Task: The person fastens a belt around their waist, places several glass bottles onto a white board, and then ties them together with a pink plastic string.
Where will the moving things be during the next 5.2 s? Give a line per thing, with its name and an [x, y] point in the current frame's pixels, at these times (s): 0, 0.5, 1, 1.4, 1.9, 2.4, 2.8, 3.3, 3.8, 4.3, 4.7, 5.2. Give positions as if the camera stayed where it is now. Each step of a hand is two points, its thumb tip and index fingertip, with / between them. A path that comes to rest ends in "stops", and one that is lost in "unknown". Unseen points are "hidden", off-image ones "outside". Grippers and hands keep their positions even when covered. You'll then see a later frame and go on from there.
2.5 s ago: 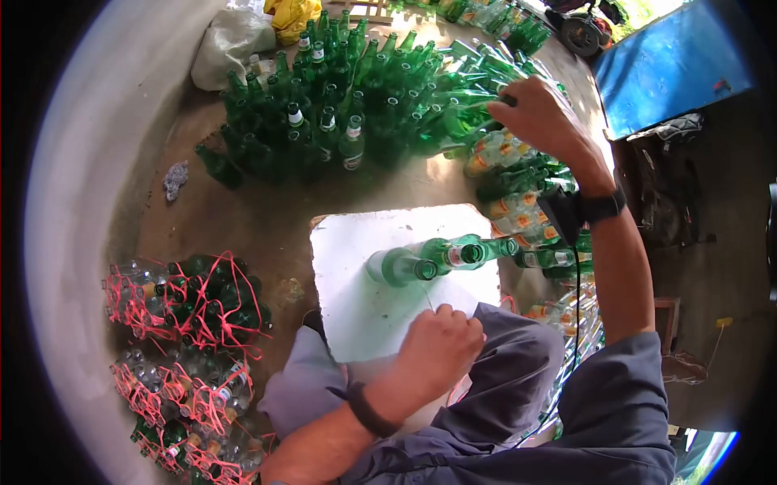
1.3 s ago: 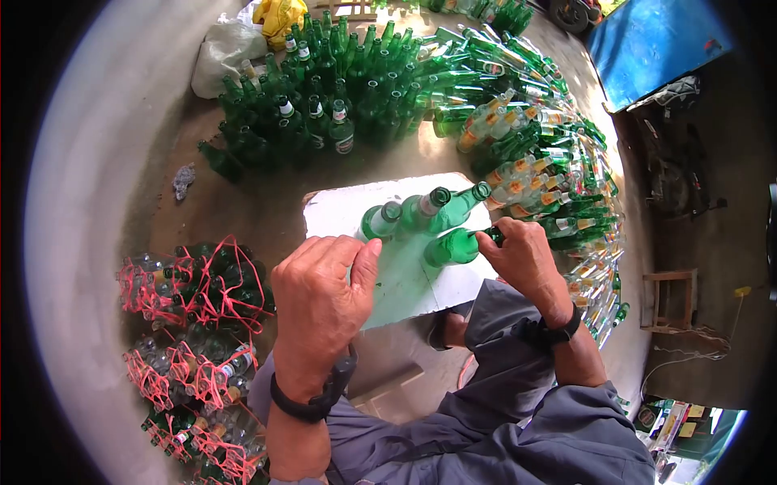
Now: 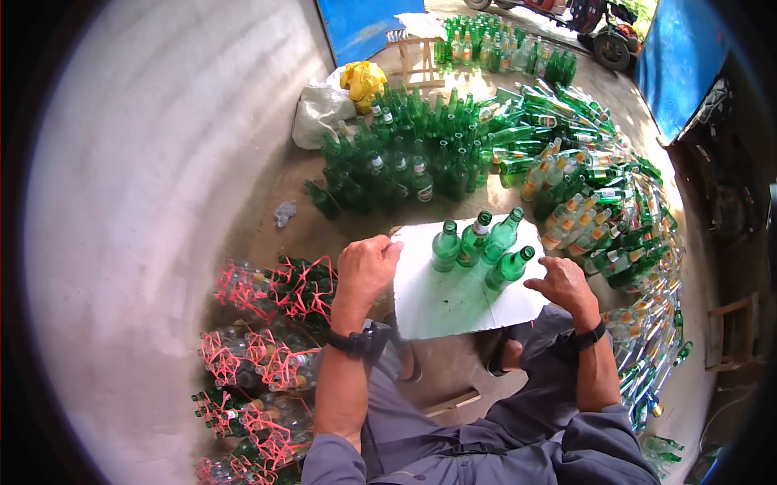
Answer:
green glass bottle: [322, 200] [322, 200] [322, 200] [322, 200] [322, 200] [327, 203] [328, 223] [344, 251] [428, 290] [481, 278] stops
left hand: [400, 244]/[389, 249] [408, 246]/[396, 253] [349, 227]/[349, 231] [307, 185]/[307, 195] [314, 195]/[305, 179] [315, 195]/[314, 188] [316, 209]/[315, 205] [326, 238]/[329, 228] [419, 283]/[424, 272] [480, 273]/[485, 262] [492, 265]/[496, 251] [498, 272]/[502, 243]
right hand: [529, 286]/[544, 264] [538, 287]/[549, 269] [534, 288]/[542, 262] [486, 371]/[488, 348] [480, 345]/[480, 324] [473, 327]/[475, 309] [476, 332]/[477, 311] [478, 373]/[487, 355] [473, 380]/[484, 365] [486, 376]/[486, 369] [474, 381]/[484, 369] [484, 377]/[484, 370]

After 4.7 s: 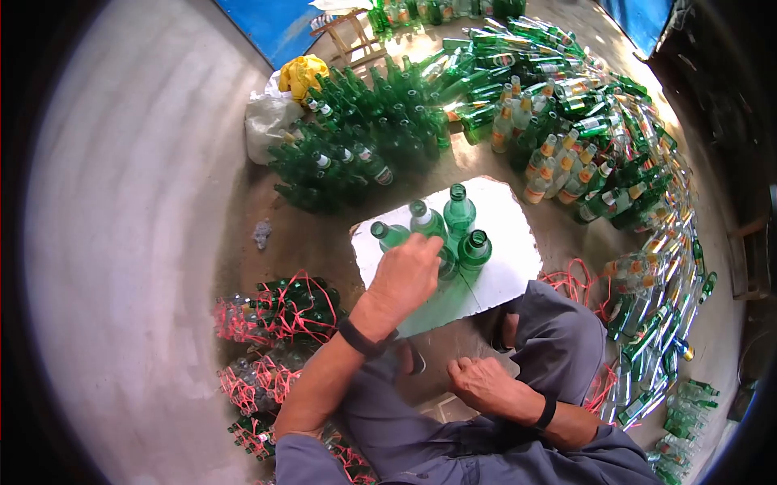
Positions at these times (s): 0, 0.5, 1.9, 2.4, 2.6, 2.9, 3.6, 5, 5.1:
green glass bottle: hidden hidden [313, 194] [312, 229] [310, 252] [320, 296] [413, 284] [407, 277] [407, 277]
left hand: [435, 263]/[436, 245] [444, 270]/[441, 236] [302, 197]/[300, 184] [294, 227]/[292, 221] [291, 249]/[289, 241] [292, 301]/[290, 287] [393, 293]/[394, 280] [303, 240]/[296, 232] [298, 227]/[290, 215]
right hand: [450, 388]/[460, 372] [460, 381]/[459, 374] [452, 361]/[454, 328] [447, 361]/[453, 338] [446, 376]/[454, 353] [465, 379]/[464, 373] [450, 389]/[461, 373] [441, 380]/[444, 359] [440, 375]/[443, 351]

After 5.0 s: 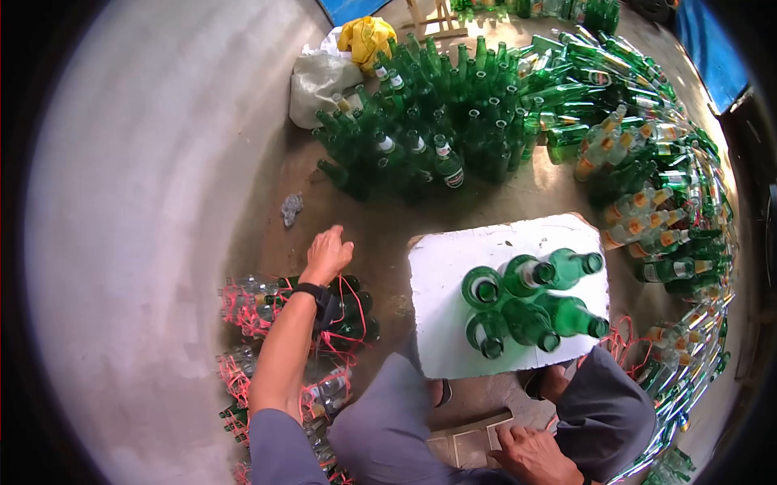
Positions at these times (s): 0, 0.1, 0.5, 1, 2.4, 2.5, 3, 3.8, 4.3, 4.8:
green glass bottle: [345, 181] [345, 181] [345, 181] [348, 191] [461, 381] [466, 379] [482, 374] stops
left hand: [349, 243]/[340, 229] [343, 223]/[335, 206] [335, 180]/[323, 152] [332, 188]/[328, 184] [448, 419]/[452, 404] [460, 420]/[463, 406] [489, 418]/[491, 407] [476, 436]/[482, 403] [408, 440]/[403, 419] [425, 454]/[417, 432]
right hand: [496, 455]/[504, 433] [497, 450]/[505, 425] [502, 425]/[509, 394] [503, 416]/[508, 387] [491, 453]/[505, 443] [492, 451]/[508, 441] [502, 450]/[507, 446] [501, 458]/[506, 452] [514, 455]/[516, 452] [524, 456]/[538, 448]

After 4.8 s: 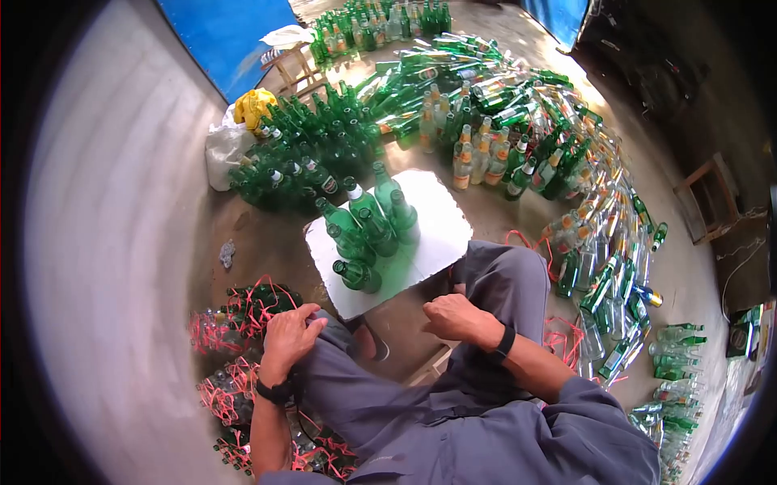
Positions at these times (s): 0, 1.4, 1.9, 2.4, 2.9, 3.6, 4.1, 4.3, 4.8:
green bottle with white neck label: [573, 269] [573, 269] [573, 269] [573, 269] [573, 269] [572, 264] [566, 266] [557, 273] [536, 292]
left hand: [323, 322]/[315, 310] [353, 265]/[341, 261] [355, 270]/[343, 257] [353, 277]/[335, 255] [311, 310]/[303, 296] [315, 304]/[314, 294] [315, 301]/[313, 291] stops
right hand: [425, 330]/[437, 321] [425, 344]/[434, 333] [429, 343]/[437, 333] [535, 282]/[535, 263] [539, 303]/[540, 304] [560, 288]/[573, 288] [550, 288]/[560, 296] [537, 298]/[545, 310] [532, 286]/[538, 297]

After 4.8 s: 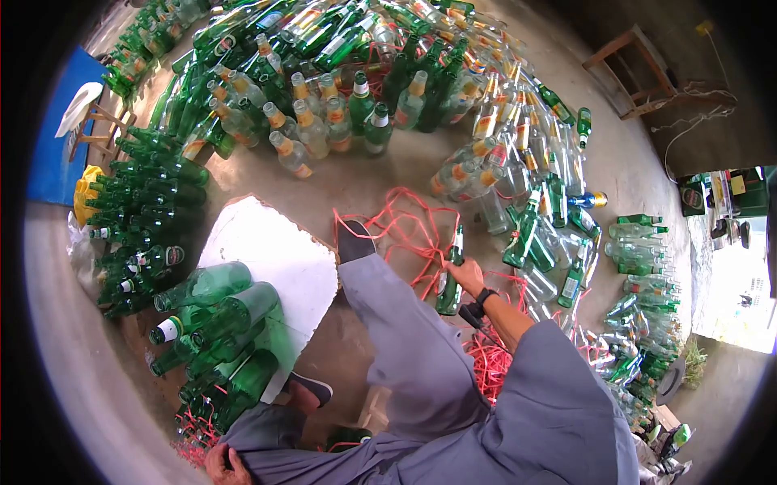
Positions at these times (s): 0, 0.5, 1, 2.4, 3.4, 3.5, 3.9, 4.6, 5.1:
green glass bottle: [249, 377] [249, 377] [249, 377] [249, 377] [249, 377] [249, 377] [247, 381] [245, 392] [241, 402]
green bottle with white neck label: [450, 279] [448, 278] [479, 278] outside [241, 411] [240, 409] [249, 385] stops
left hand: [230, 450]/[223, 442] [230, 451]/[223, 443] [232, 458]/[223, 454] [244, 482]/[233, 480] [254, 475]/[238, 467] [262, 464]/[231, 447] [263, 407]/[247, 388] [264, 402]/[251, 385] [260, 408]/[247, 391]
right hand: [443, 263]/[457, 266] [445, 253]/[459, 259] [469, 278]/[483, 284] [265, 456]/[248, 447] [249, 393]/[232, 374] [250, 391]/[234, 370] [264, 390]/[251, 345] [259, 395]/[255, 349] [260, 395]/[252, 346]

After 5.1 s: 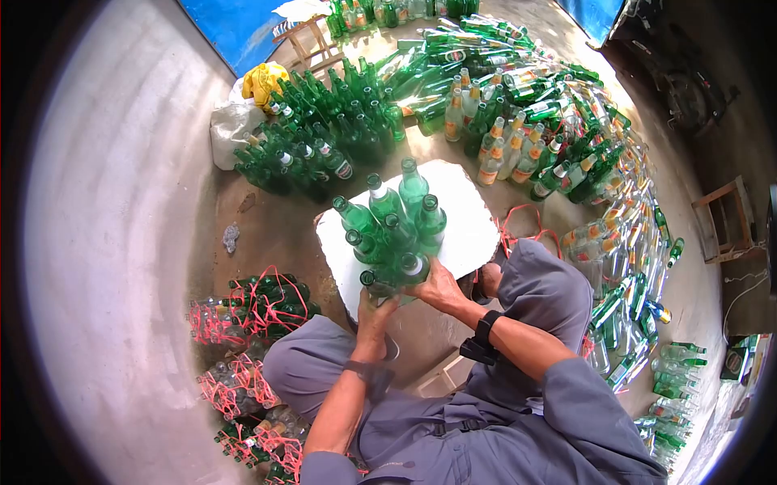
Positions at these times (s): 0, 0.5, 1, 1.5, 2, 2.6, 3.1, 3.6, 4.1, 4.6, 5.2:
green Tsingtao bottle: [611, 306] [611, 306] [611, 306] [611, 306] [609, 303] [609, 299] [604, 304] [617, 292] [639, 245] [515, 309] [488, 335]
left hand: [396, 297]/[385, 283] [396, 299]/[386, 284] [413, 314]/[415, 318] [415, 318]/[414, 316] [401, 315]/[401, 313] [408, 320]/[410, 324] [408, 319]/[409, 322] [419, 321]/[417, 321] [477, 331]/[477, 318] [447, 359]/[457, 321] [443, 371]/[443, 326]
right hand: [403, 288]/[420, 252] [420, 288]/[429, 265] [463, 323]/[448, 311] [608, 291]/[605, 293] [596, 321]/[597, 328] [589, 312]/[590, 316] [593, 306]/[589, 310] [610, 306]/[603, 301] [617, 308]/[603, 261] [466, 372]/[476, 320] [521, 343]/[510, 292]

